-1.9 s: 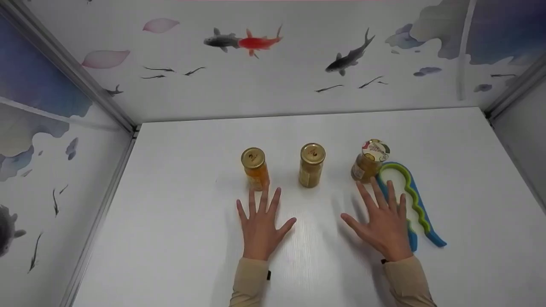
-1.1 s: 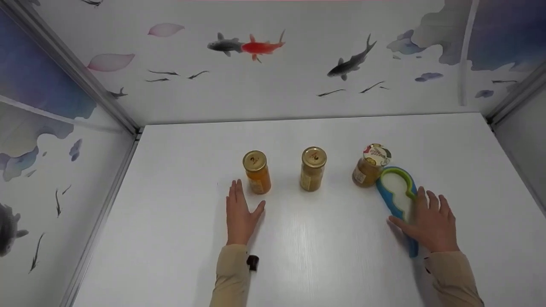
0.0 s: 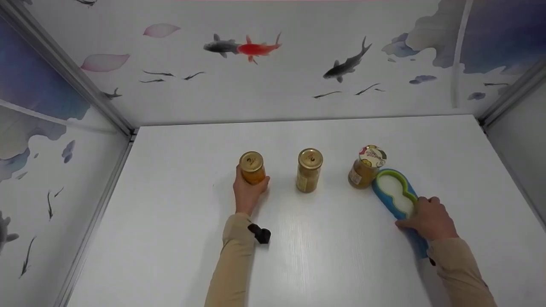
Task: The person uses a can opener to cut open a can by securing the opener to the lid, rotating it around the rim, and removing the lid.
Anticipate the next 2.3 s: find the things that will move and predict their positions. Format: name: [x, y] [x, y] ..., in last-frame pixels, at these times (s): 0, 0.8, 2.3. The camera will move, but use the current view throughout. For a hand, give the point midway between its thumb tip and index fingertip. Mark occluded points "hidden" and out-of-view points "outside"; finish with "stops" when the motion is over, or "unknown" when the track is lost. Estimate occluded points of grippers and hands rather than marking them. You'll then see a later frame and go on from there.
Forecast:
blue and green jar opener: [405, 207] [415, 209] [373, 198]
glass jar with orange contents: [253, 174] [250, 177] [288, 203]
gold metal lid: [251, 161] [248, 166] [288, 192]
left hand: [263, 169] [263, 175] [301, 200]
right hand: [409, 217] [424, 217] [383, 200]

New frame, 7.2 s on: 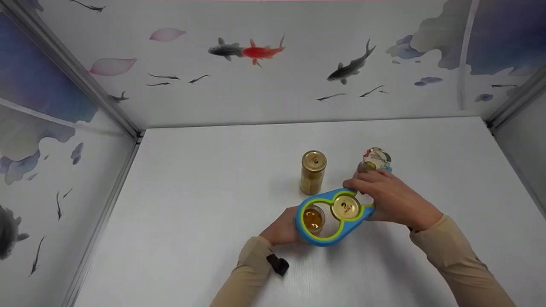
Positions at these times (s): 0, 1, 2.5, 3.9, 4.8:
blue and green jar opener: [345, 210] [362, 217] [368, 227] [363, 227] [348, 223]
glass jar with orange contents: [312, 221] [285, 204] [259, 176] stops
gold metal lid: [346, 206] [365, 215] [370, 225] [366, 226] [350, 221]
left hand: [325, 224] [300, 207] [273, 179] [242, 172] [282, 202]
right hand: [354, 206] [376, 216] [382, 229] [377, 228] [361, 223]

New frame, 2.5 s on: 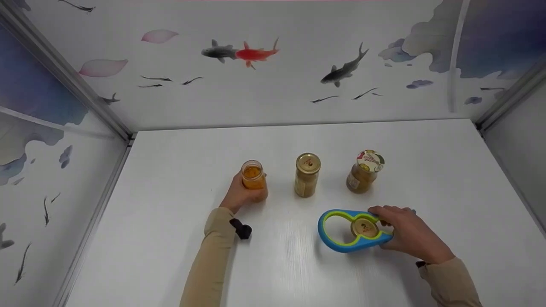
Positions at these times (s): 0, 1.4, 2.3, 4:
blue and green jar opener: [362, 229] [357, 229] [342, 225] [323, 221]
gold metal lid: [364, 227] [360, 227] [345, 223] [326, 219]
left hand: [267, 182] [236, 175] [276, 205] unknown
right hand: [376, 231] [371, 230] [356, 225] [337, 218]

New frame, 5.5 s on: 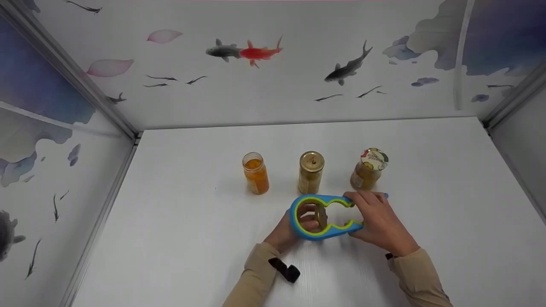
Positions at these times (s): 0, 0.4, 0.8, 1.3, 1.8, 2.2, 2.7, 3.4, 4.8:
blue and green jar opener: [334, 215] [339, 215] [345, 216] [344, 218] [345, 218] [345, 218] [345, 218] [347, 220] [356, 221]
gold metal lid: hidden [316, 217] [308, 214] [295, 214] [276, 210] [261, 208] [257, 209] stops
right hand: [348, 215] [354, 216] [359, 217] [359, 219] [360, 220] [359, 220] [360, 221] [361, 222] [370, 224]

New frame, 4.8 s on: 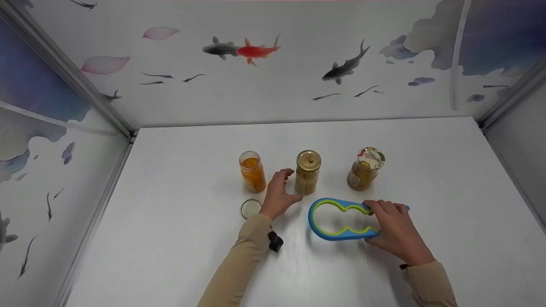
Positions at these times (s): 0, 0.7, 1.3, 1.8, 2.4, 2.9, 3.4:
blue and green jar opener: [352, 220] [355, 221] [357, 221] [360, 220] [370, 214] [358, 197] [344, 191]
glass jar with pale yellow contents: [307, 177] [308, 175] [310, 176] [311, 178] [312, 184] [323, 192] [329, 199]
gold metal lid: [309, 160] [310, 160] [312, 163] [313, 165] [315, 173] [323, 179] [335, 191]
left hand: [303, 183] [318, 171] [320, 172] [320, 172] [323, 180] [335, 187] [344, 194]
right hand: [366, 223] [369, 225] [372, 225] [374, 225] [385, 217] [375, 200] [360, 192]

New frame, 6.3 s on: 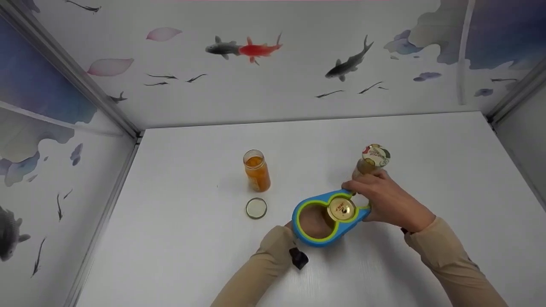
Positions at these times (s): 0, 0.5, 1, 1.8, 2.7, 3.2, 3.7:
blue and green jar opener: [340, 212] [339, 216] [348, 212] [359, 218] [357, 226] stops
glass jar with pale yellow contents: hidden [330, 221] [325, 217] [310, 198] [309, 175] [306, 169] [306, 167]
gold metal lid: [341, 208] [341, 213] [351, 208] [362, 216] [360, 225] stops
right hand: [352, 207] [351, 211] [360, 208] [371, 216] [368, 226] stops

